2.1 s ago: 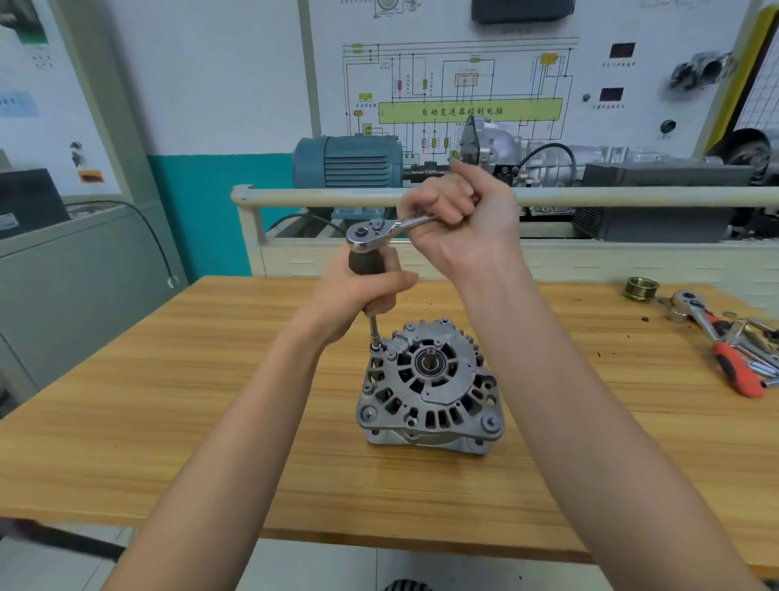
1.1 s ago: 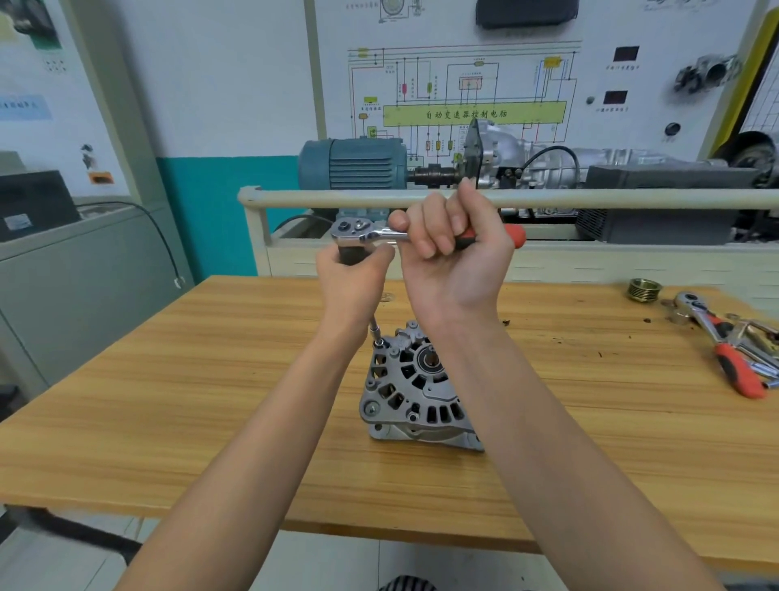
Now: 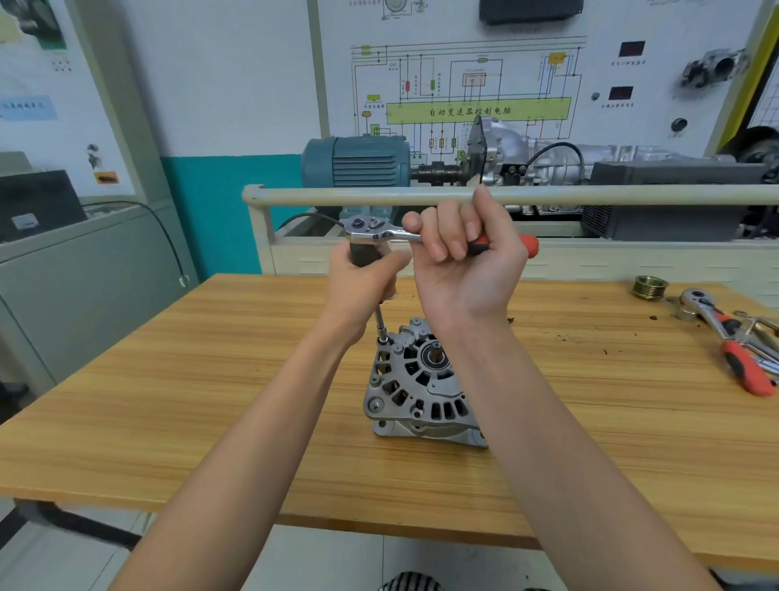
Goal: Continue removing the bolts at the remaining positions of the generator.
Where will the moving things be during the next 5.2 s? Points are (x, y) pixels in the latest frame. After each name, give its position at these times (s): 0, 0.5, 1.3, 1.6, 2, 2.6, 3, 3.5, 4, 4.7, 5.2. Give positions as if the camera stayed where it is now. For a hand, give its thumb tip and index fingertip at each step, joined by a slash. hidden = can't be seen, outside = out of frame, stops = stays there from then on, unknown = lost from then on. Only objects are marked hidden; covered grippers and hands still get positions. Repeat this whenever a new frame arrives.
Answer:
red-handled ratchet wrench with socket extension: (368, 229) (380, 232) (371, 220) (360, 227) (358, 219) (347, 227) (359, 224) (368, 221) (390, 220) (389, 231) (394, 230)
silver generator (alternator): (426, 386) (426, 386) (426, 386) (426, 386) (426, 386) (426, 386) (426, 386) (432, 382) (447, 380) stops
left hand: (407, 259)/(391, 269) (409, 262)/(402, 272) (408, 253)/(391, 263) (396, 246)/(397, 253) (400, 250)/(378, 263) (391, 253)/(379, 260) (392, 255)/(377, 266) (405, 255)/(388, 269) (413, 253)/(397, 264) (424, 263)/(400, 270) (435, 270)/(405, 282)
right hand: (464, 190)/(472, 240) (480, 204)/(491, 251) (460, 176)/(471, 203) (438, 209)/(437, 251) (412, 156)/(440, 175) (425, 170)/(431, 216) (391, 286)/(395, 267) (397, 329)/(399, 316) (476, 197)/(462, 189) (461, 174)/(485, 208) (446, 166)/(479, 197)

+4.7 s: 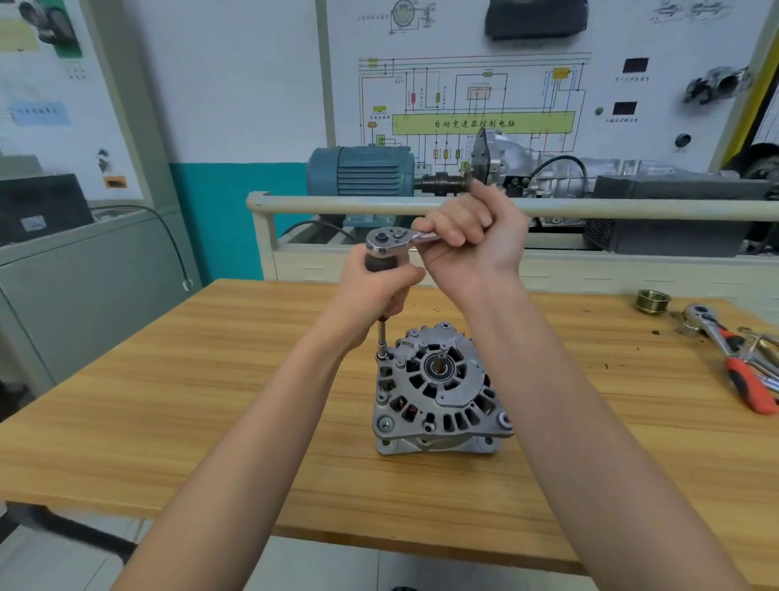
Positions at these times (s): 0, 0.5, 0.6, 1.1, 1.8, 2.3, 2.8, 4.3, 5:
left hand: (422, 273)/(397, 280) (432, 281)/(402, 292) (440, 282)/(404, 291) (415, 265)/(401, 276) (418, 270)/(397, 279) (405, 256)/(396, 266) (421, 275)/(387, 285) (407, 263)/(401, 264) (407, 265)/(392, 270)
right hand: (461, 186)/(483, 220) (446, 178)/(478, 209) (445, 177)/(480, 205) (472, 189)/(485, 240) (472, 186)/(479, 240) (465, 222)/(455, 269) (461, 182)/(478, 222) (472, 199)/(469, 247) (460, 196)/(466, 239)

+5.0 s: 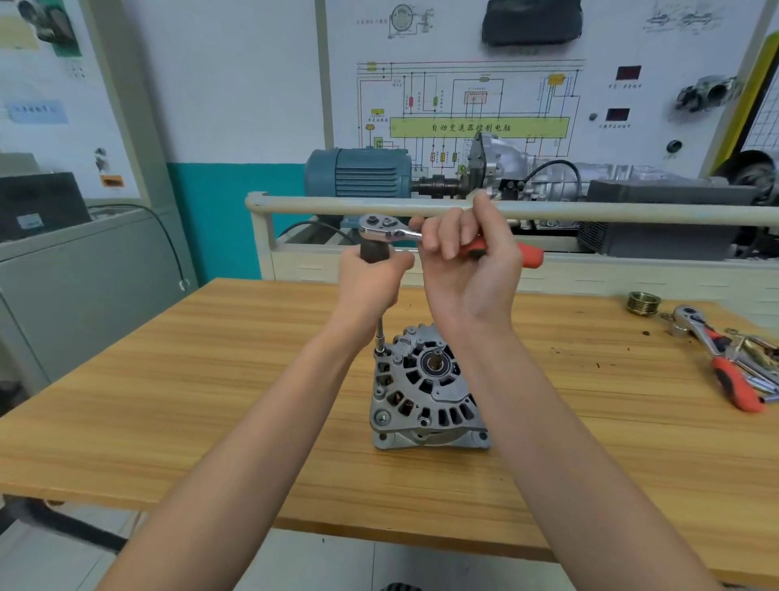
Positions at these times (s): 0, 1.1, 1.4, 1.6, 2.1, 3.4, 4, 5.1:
red-handled ratchet wrench with socket extension: (380, 228) (335, 226) (318, 290) (328, 319) (339, 346) (336, 351) (335, 351) (329, 353)
long steel bolt: hidden (378, 348) (377, 353) (377, 352) (376, 352) (377, 352) (376, 353) (496, 328)
left hand: (405, 263)/(391, 268) (361, 252)/(353, 254) (359, 315)/(330, 323) (365, 336)/(339, 346) (369, 357)/(355, 369) (369, 362)/(354, 372) (368, 363)/(353, 373) (362, 364)/(345, 375)
right hand: (457, 197)/(462, 237) (368, 346)/(370, 340) (372, 351)/(369, 347) (373, 350)/(369, 347) (367, 349)/(376, 349) (378, 345)/(371, 346) (380, 344)/(373, 344) (518, 325)/(520, 322)

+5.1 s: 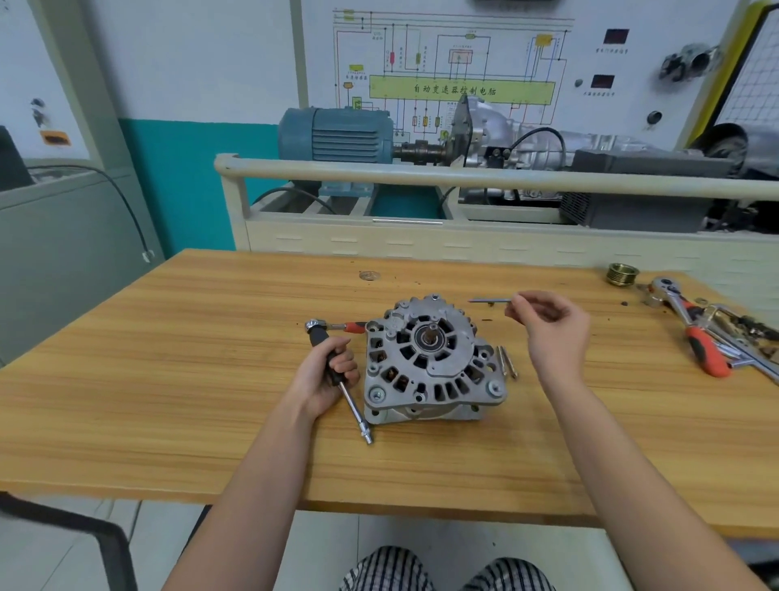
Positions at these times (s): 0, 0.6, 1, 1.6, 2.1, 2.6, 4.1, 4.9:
red-handled ratchet wrench with socket extension: (316, 329) (316, 330) (315, 330) (309, 332) (293, 308) (391, 137) (483, 176) (475, 185)
long steel bolt: (491, 301) (500, 356) (508, 362) hidden hidden hidden hidden hidden
left hand: (352, 340)/(334, 351) (350, 341)/(333, 352) (350, 340)/(334, 351) (344, 338)/(325, 354) (328, 313)/(314, 332) (432, 157)/(419, 184) (498, 234)/(473, 232) (482, 235)/(476, 233)
right hand: (512, 298)/(514, 295) (504, 364)/(503, 359) (496, 373)/(502, 366) (405, 306)/(390, 297) (403, 305)/(396, 289) (401, 307)/(424, 291) (404, 306)/(426, 308) (572, 197)/(572, 244)

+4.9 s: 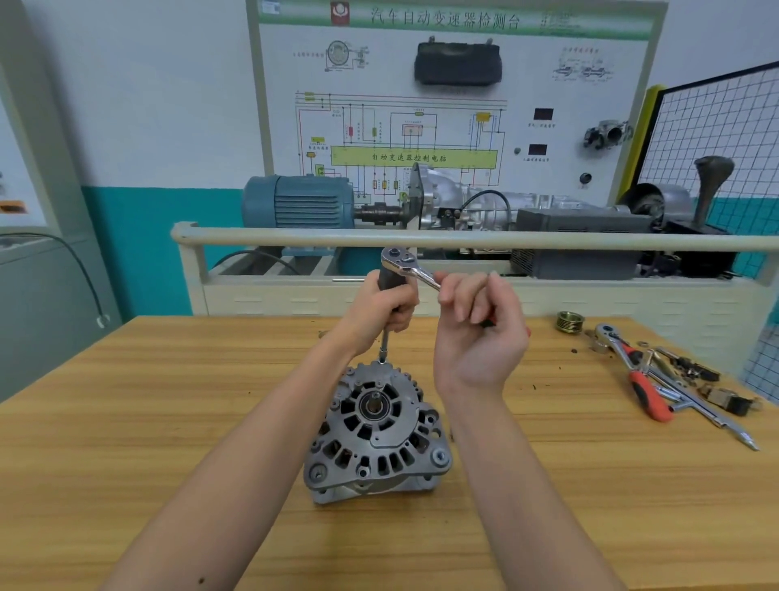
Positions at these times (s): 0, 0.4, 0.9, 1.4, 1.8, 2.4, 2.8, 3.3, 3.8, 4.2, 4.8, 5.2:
red-handled ratchet wrench with socket extension: (398, 262) (411, 262) (396, 265) (409, 263) (397, 262) (417, 261) (395, 259) (409, 257) (385, 262) (392, 263) (372, 255) (358, 270)
left hand: (415, 303)/(408, 301) (435, 298)/(410, 301) (421, 281)/(401, 291) (435, 294)/(412, 301) (419, 276)/(402, 289) (439, 294)/(415, 303) (407, 275)/(401, 288) (431, 286)/(413, 290) (412, 283)/(401, 290) (418, 287)/(400, 297) (389, 279)/(383, 279) (385, 320)/(359, 309)
right hand: (478, 274)/(478, 319) (473, 220)/(497, 248) (490, 268)/(485, 312) (454, 210)/(480, 234) (489, 259)/(486, 300) (461, 211)/(485, 237) (481, 267)/(472, 298) (473, 217)/(493, 242) (477, 233)/(483, 273) (461, 216)/(481, 245) (462, 222)/(470, 259) (450, 227)/(455, 264)

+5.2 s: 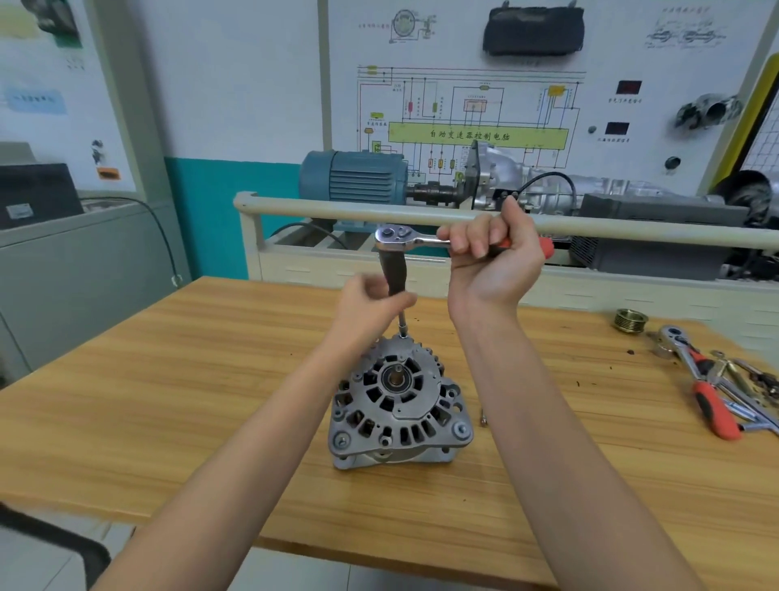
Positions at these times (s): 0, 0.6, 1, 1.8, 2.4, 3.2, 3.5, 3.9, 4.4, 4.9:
red-handled ratchet wrench with socket extension: (394, 239) (404, 238) (414, 240) (415, 230) (421, 227) (413, 226) (421, 222) (424, 229) (426, 221) (422, 217)
left hand: (420, 295)/(396, 282) (412, 358)/(415, 337) (440, 327)/(430, 287) (449, 259)/(427, 268) (450, 246)/(432, 256) (440, 251)/(437, 261) (459, 263)/(430, 268) (446, 249)/(433, 259) (457, 255)/(429, 257) (454, 259)/(430, 263)
right hand: (495, 200)/(495, 238) (511, 204)/(507, 244) (525, 201)/(519, 240) (512, 187)/(510, 222) (517, 217)/(500, 255) (491, 218)/(476, 249) (501, 176)/(515, 203) (520, 228)/(501, 266) (516, 185)/(521, 213) (515, 184)/(516, 221)

